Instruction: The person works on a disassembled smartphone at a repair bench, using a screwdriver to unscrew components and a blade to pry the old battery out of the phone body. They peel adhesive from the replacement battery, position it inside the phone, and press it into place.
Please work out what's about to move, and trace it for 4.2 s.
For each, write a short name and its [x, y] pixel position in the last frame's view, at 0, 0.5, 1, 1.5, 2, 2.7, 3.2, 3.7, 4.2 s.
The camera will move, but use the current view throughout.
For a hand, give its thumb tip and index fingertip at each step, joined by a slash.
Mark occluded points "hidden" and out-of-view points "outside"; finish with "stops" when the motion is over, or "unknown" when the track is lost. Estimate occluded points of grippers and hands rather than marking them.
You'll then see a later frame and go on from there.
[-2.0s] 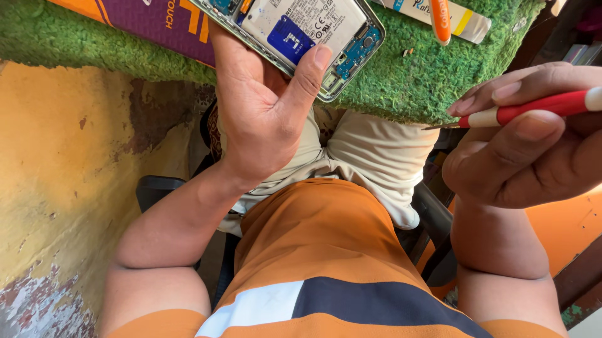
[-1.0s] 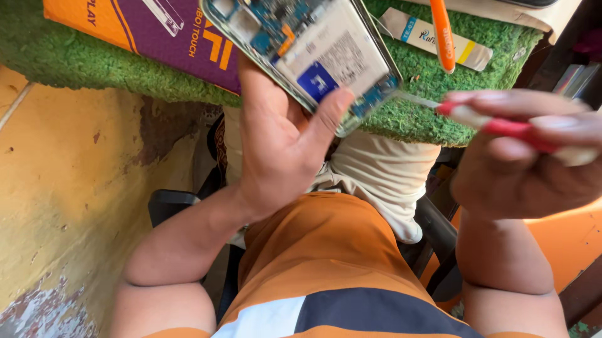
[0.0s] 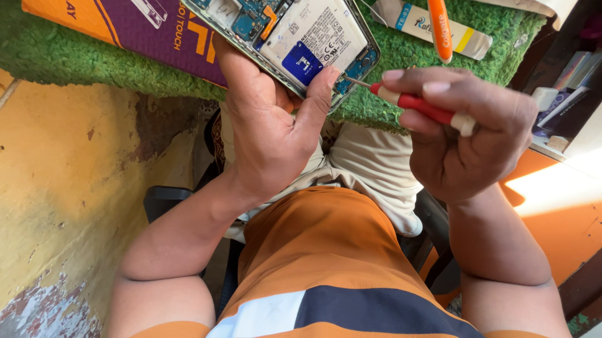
opened smartphone body: [287, 33] [303, 40] [255, 84] [229, 81] [242, 57] [247, 33] [243, 26] [240, 26] [239, 20]
white phone battery: [315, 39] [329, 47] [276, 89] [248, 85] [260, 60] [265, 35] [260, 28] [256, 29] [255, 24]
red and white screwdriver: [411, 102] [402, 105] [299, 150] [346, 176] [350, 138] [357, 116] [352, 108] [346, 109] [362, 109]
left hand: [329, 78]/[251, 13] [341, 80]/[263, 16] [290, 112]/[226, 61] [265, 115]/[204, 62] [276, 90]/[207, 28] [281, 70]/outside [278, 61]/outside [275, 63]/outside [272, 56]/outside
right hand: [408, 108]/[441, 84] [376, 105]/[463, 51] [300, 164]/[303, 195] [325, 171]/[359, 170] [329, 139]/[358, 132] [333, 119]/[372, 109] [331, 111]/[366, 96] [325, 110]/[357, 100] [334, 108]/[377, 104]

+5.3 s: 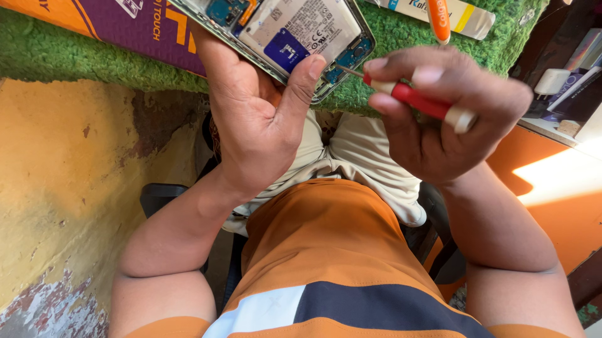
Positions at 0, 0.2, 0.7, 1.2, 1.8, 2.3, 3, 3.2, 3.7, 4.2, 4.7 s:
opened smartphone body: [277, 26] [279, 28] [282, 27] [284, 32] [289, 32] [289, 30] [291, 28] [286, 29] [285, 40] [327, 42] [345, 47]
white phone battery: [301, 32] [305, 35] [301, 32] [305, 36] [303, 35] [303, 33] [304, 31] [306, 33] [315, 47] [352, 48] [369, 50]
red and white screwdriver: [409, 96] [415, 67] [419, 63] [416, 55] [398, 97] [401, 101] [516, 93] [492, 91] [439, 86] [476, 101] [443, 215]
tiny dark phone component: [406, 62] [406, 62] [406, 62] [406, 62] [406, 62] [406, 62] [406, 62] [406, 62] [406, 62] [407, 100] [408, 141]
left hand: [314, 68]/outside [318, 71]/outside [313, 71]/outside [316, 78]/[241, 6] [316, 76]/outside [317, 72]/outside [316, 72]/[243, 0] [309, 79]/[231, 3] [335, 100]/[252, 20] [353, 107]/[322, 92] [389, 164]/[382, 145]
right hand: [375, 98]/[431, 69] [372, 79]/[470, 23] [378, 70]/[481, 12] [385, 67]/outside [372, 100]/[445, 79] [373, 102]/[433, 94] [476, 94]/[477, 77] [565, 82]/[530, 71] [450, 85]/[434, 66] [459, 69]/[462, 72] [405, 155]/[425, 156]

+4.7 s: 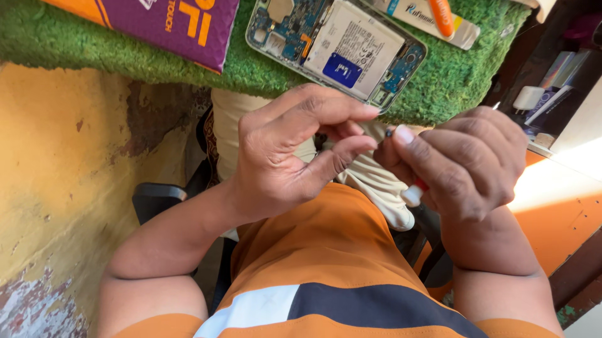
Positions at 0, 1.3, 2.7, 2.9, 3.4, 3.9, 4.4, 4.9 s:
red and white screwdriver: [417, 190] [502, 72] [452, 67] [451, 68] [454, 70] [452, 72] [452, 63] [460, 63]
tiny dark phone component: [388, 132] [432, 56] hidden hidden hidden hidden hidden hidden
left hand: [368, 140]/[362, 122] [354, 132]/[343, 108] [353, 107]/[361, 82] [353, 107]/[362, 81] [352, 105]/[368, 76] [348, 104]/[367, 78] [349, 102]/[362, 84] [360, 102]/[369, 77]
right hand: [384, 136]/[401, 132] [434, 65]/[444, 61] [394, 67]/[407, 61] [397, 66]/[410, 61] [397, 72]/[413, 67] [397, 67]/[412, 68] [396, 65]/[417, 72] [406, 67]/[426, 73]

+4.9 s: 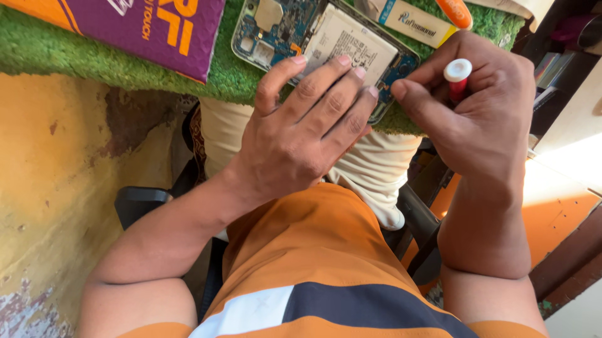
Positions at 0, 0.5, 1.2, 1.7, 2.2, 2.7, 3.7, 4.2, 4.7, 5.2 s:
opened smartphone body: [325, 45] [325, 45] [325, 45] [325, 45] [323, 58] [342, 73] [365, 77] stops
white phone battery: [350, 49] [350, 49] [350, 49] [350, 49] [345, 63] [365, 84] [382, 89] stops
red and white screwdriver: [457, 80] [464, 81] [421, 114] [422, 121] [411, 123] [433, 112] [423, 26] hidden hidden hidden
flat metal pry blade: [412, 21] [412, 21] [412, 21] [412, 21] [412, 21] [412, 21] [412, 21] [412, 21] [412, 21] [407, 32]
left hand: [355, 118]/[365, 92] [351, 116]/[370, 95] [346, 126]/[361, 102] [345, 137]/[356, 108] [344, 141]/[364, 121] [269, 76]/[278, 51] [343, 132]/[347, 97] [338, 132]/[346, 105] [345, 129]/[349, 103] [343, 130]/[345, 106]
right hand: [402, 81]/[422, 88] [419, 78]/[436, 84] [411, 90]/[402, 75] [416, 90]/[403, 80] [352, 137]/[395, 70] [382, 139]/[412, 63] [457, 48]/[453, 52] outside/[465, 34] unknown

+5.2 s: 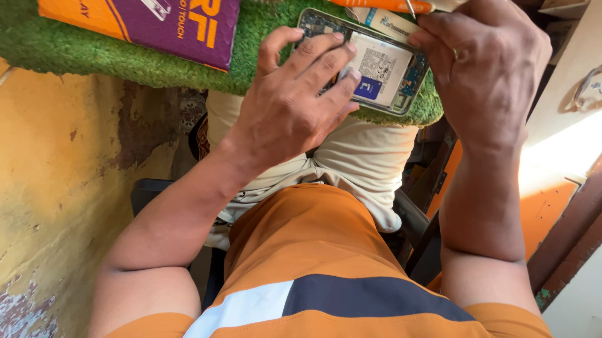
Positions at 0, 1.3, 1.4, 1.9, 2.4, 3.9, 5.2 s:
white phone battery: [376, 69] [376, 69] [376, 69] [376, 69] [376, 69] [383, 78] [375, 148]
flat metal pry blade: [393, 24] [479, 18] [476, 19] [484, 54] [487, 29] [482, 37] [457, 168]
left hand: [345, 104]/[347, 81] [348, 111]/[343, 53] [347, 110]/[347, 54] [353, 104]/[357, 72] [357, 106]/[366, 59] [359, 105]/[378, 45] [367, 144]/[395, 113]
right hand: [421, 44]/[431, 25] [449, 28]/[455, 22] [446, 29]/[451, 26] [436, 50]/[447, 47] [451, 33]/[448, 29] [448, 41]/[445, 33] [430, 151]/[436, 137]

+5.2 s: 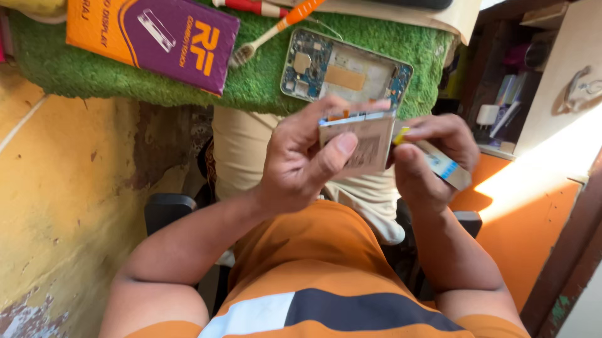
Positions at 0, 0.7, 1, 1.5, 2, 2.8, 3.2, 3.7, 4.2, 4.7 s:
white phone battery: [357, 146] [357, 180] [357, 176] [354, 163] [356, 157] [350, 165] stops
flat metal pry blade: [433, 160] [422, 181] [417, 177] [409, 170] [407, 169] [439, 155] stops
left hand: [347, 140]/[371, 113] [356, 176]/[371, 154] [358, 173]/[371, 149] [356, 158]/[371, 138] [359, 155]/[372, 127] [356, 159]/[370, 146] [356, 161]/[367, 150] [355, 164]/[366, 149] stops
right hand: [411, 149]/[417, 137] [386, 185]/[401, 161] [387, 189]/[397, 160] [373, 171]/[385, 143] [378, 162]/[394, 134] [418, 163]/[410, 140] [419, 163]/[408, 142] [418, 162]/[407, 146] stops

